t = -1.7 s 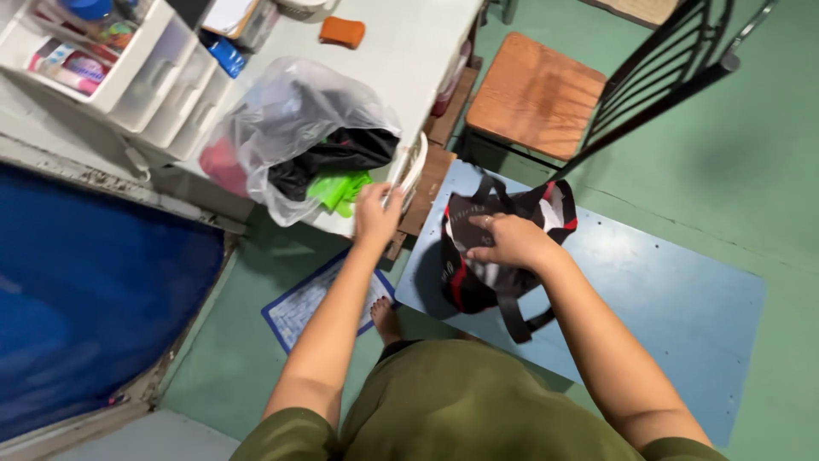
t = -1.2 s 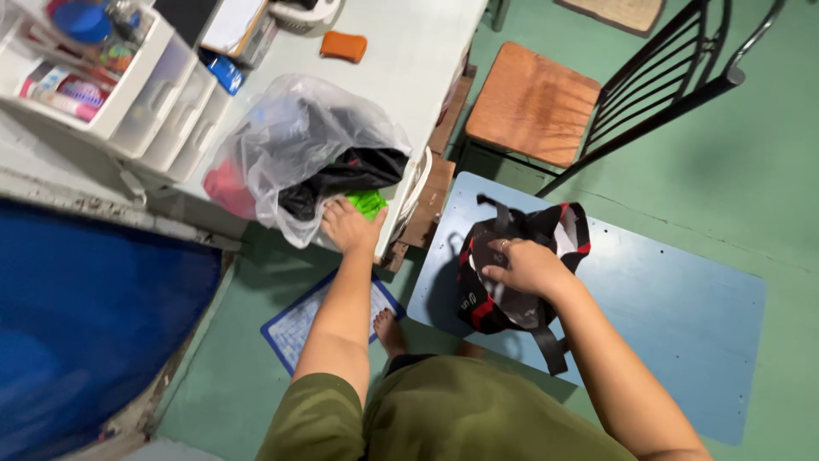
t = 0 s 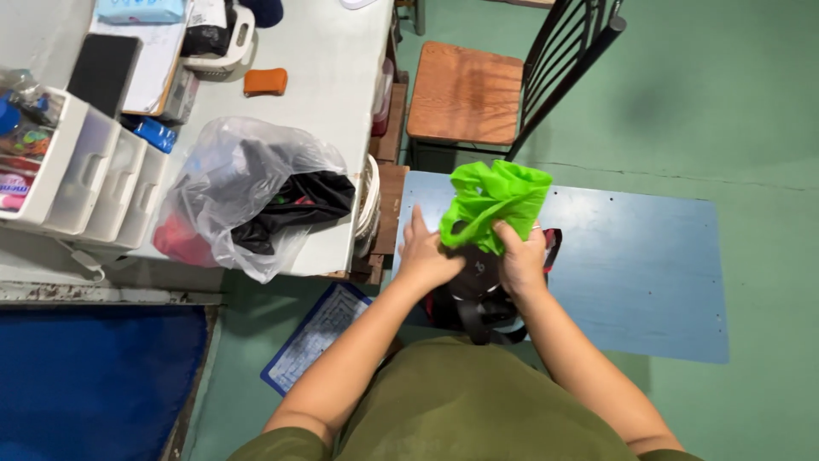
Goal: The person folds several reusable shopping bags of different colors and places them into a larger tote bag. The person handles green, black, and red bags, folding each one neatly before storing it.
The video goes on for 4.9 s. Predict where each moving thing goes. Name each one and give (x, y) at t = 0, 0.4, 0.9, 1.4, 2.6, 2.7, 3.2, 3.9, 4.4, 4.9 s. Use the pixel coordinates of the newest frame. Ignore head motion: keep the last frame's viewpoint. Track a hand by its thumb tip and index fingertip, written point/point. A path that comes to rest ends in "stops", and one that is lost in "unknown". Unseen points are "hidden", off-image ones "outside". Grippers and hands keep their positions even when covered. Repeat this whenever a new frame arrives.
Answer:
black tote bag with red stripes: (489, 284) (495, 223) (515, 206) (498, 229) (497, 231) (499, 213) (588, 167) (584, 134) (573, 126) (578, 122)
bright green bag: (496, 205) (520, 217) (498, 226) (484, 232) (525, 181) stops
left hand: (456, 249)/(447, 227) (452, 212)/(463, 173) (493, 239)/(520, 211) (475, 222)/(489, 194) (458, 213)/(474, 181) (470, 198)/(485, 165) (550, 133)/(568, 103) (535, 124)/(542, 95) (541, 112)/(553, 82) (540, 144)/(541, 131)
right hand: (499, 220)/(506, 204) (535, 237)/(540, 208) (497, 228)/(496, 214) (480, 229)/(482, 219) (498, 241)/(497, 223) (549, 210)/(548, 200) (604, 158)/(600, 145) (617, 113)/(616, 104) (597, 155)/(606, 151) (585, 167)/(601, 162)

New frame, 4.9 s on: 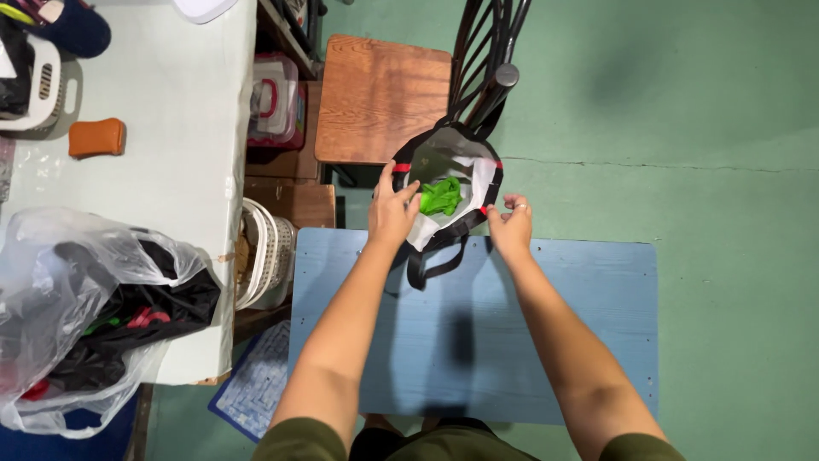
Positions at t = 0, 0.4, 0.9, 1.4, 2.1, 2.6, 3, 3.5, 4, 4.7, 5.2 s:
black tote bag with red stripes: (447, 186) (405, 207) stops
black bag with red and green lettering: (141, 320) (141, 320) (141, 320) (180, 298) (286, 335) (412, 341) (393, 302) (315, 364) (357, 359) (316, 402) (372, 393)
translucent plastic bag: (83, 314) (83, 314) (83, 314) (64, 319) (43, 350) stops
left hand: (419, 200)/(419, 183) (337, 278)/(337, 271) (110, 394)/(53, 428) (103, 405)/(57, 399) (232, 315)/(244, 307) (264, 276)/(265, 273) (342, 390)/(328, 312) (289, 335)/(300, 313) (224, 322)/(225, 309) (223, 327)/(231, 313) (314, 368)/(318, 345)
right hand: (487, 208)/(506, 198) (394, 259)/(395, 251) (233, 333)/(232, 323) (190, 318)/(178, 307) (293, 285)/(276, 289) (454, 258)/(444, 255) (457, 243)/(442, 222) (349, 330)/(369, 296) (500, 314)/(499, 338) (464, 334)/(521, 319) (434, 367)/(416, 350)

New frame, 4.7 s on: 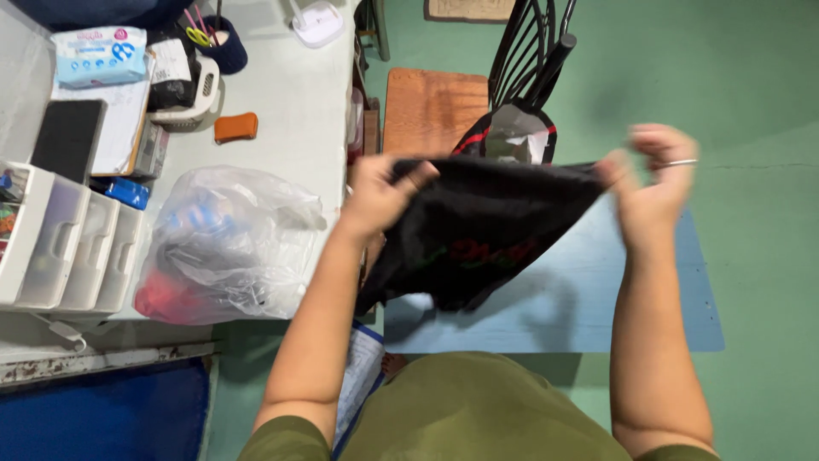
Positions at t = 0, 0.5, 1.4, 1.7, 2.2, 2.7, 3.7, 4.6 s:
black bag with red and green lettering: (480, 230) (493, 268) (467, 188) (492, 212) (484, 150) (466, 295) (458, 293) (438, 271)
left hand: (427, 162)/(422, 165) (438, 259)/(439, 244) (386, 180)/(415, 178) (381, 180)/(399, 193) (395, 167)/(394, 160) (417, 309)/(392, 307) (427, 287)/(421, 279) (412, 249)/(427, 252)
right hand: (598, 159)/(640, 142) (555, 225)/(541, 212) (551, 220)/(526, 210) (599, 194)/(574, 188) (589, 182)/(576, 169) (509, 334)/(523, 339) (503, 304)/(503, 309) (421, 320)/(432, 295)

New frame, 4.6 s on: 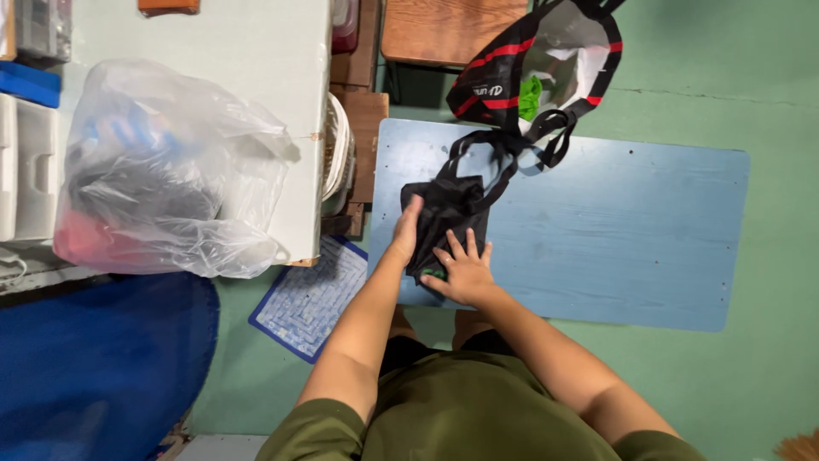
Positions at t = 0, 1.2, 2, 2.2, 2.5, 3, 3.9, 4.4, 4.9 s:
black bag with red and green lettering: (445, 228) (565, 206) (512, 254) (535, 255) (542, 205) (532, 197) (489, 255) (513, 234) (565, 154)
left hand: (415, 196)/(433, 197) (520, 242)/(501, 154) (460, 193)/(496, 193) (462, 241)/(500, 244) (494, 236)/(489, 224) (430, 160)/(387, 144) (491, 231)/(493, 211) (486, 170)/(492, 158) (479, 184)/(439, 151)
right hand: (422, 279)/(436, 250) (552, 216)/(548, 209) (563, 231)/(560, 210) (581, 227)/(568, 212) (592, 212)/(569, 191) (557, 214)/(555, 203) (554, 225)/(645, 155) (639, 197)/(540, 169) (551, 203)/(570, 171)

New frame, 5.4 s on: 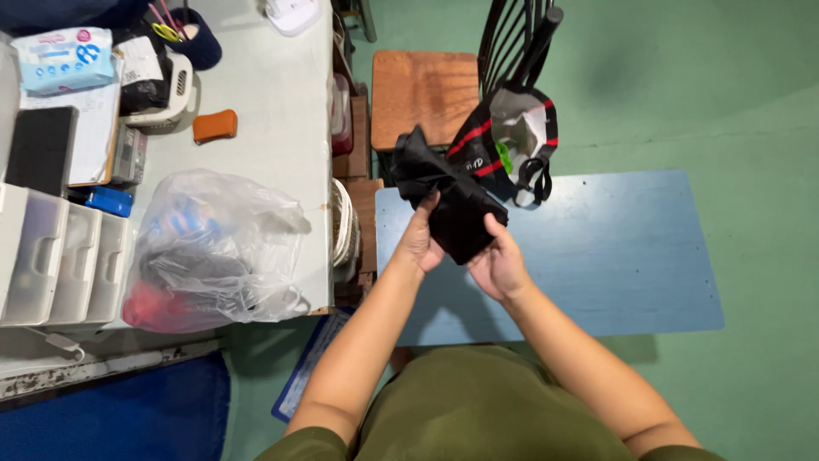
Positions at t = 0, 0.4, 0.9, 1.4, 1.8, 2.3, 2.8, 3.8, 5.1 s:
black tote bag with red stripes: (508, 136) (508, 136) (508, 136) (494, 122) (490, 118) (503, 109) (503, 126) (510, 121) (510, 121)
black bag with red and green lettering: (450, 202) (449, 219) (456, 238) (540, 172) (484, 160) (480, 164) (475, 169) hidden hidden
translucent plastic bag: (215, 251) (215, 251) (215, 251) (215, 251) (215, 251) (215, 251) (215, 251) (228, 217) (274, 228)
black bag with white print: (192, 269) (192, 269) (192, 269) (192, 269) (192, 269) (192, 269) (192, 269) (192, 269) (295, 242)
left hand: (431, 192)/(457, 189) (440, 216)/(455, 193) (449, 215)/(465, 215) (490, 177)/(486, 171) (462, 179)/(455, 140) (466, 183)/(466, 148) (470, 177)/(471, 163) (263, 286)/(250, 270) (227, 258)/(228, 246)
right hand: (496, 216)/(465, 204) (477, 225)/(452, 233) (486, 241)/(497, 209) (544, 180)/(538, 175) (483, 166)/(485, 149) (462, 184)/(467, 181) (482, 171)/(480, 166) (303, 254)/(294, 256) (327, 236)/(315, 220)

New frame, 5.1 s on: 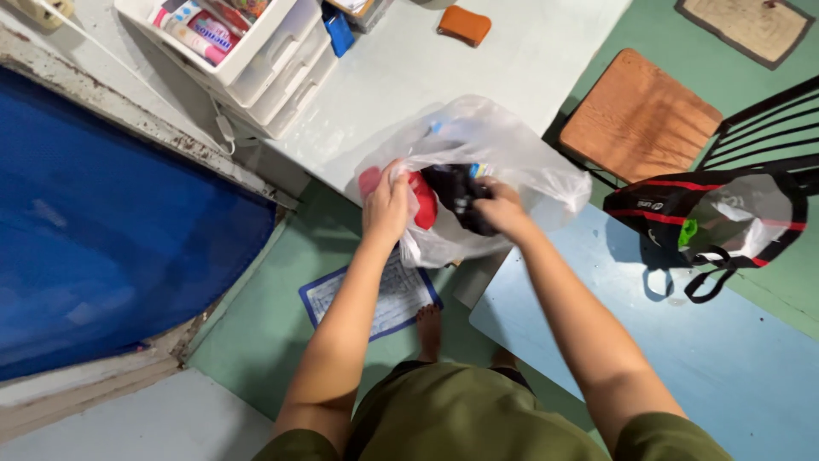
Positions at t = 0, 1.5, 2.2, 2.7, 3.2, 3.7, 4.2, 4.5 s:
translucent plastic bag: (467, 177) (456, 194) stops
black bag with white print: (461, 196) (727, 276) (763, 294) (737, 303) (758, 304) (721, 296) (603, 306) (591, 307)
left hand: (403, 174)/(401, 161) (708, 183)/(727, 180) (686, 196)/(682, 201) (661, 176)/(648, 145) (657, 276)/(691, 253) (637, 230)/(639, 214) (513, 308)/(513, 301) (519, 320)/(521, 313)
right hand: (477, 205)/(473, 184) (764, 295)/(749, 289) outside/(807, 284) (803, 292)/(806, 272) (800, 277)/(794, 263) (779, 308)/(781, 298) (598, 370)/(595, 362) (551, 349)/(557, 340)

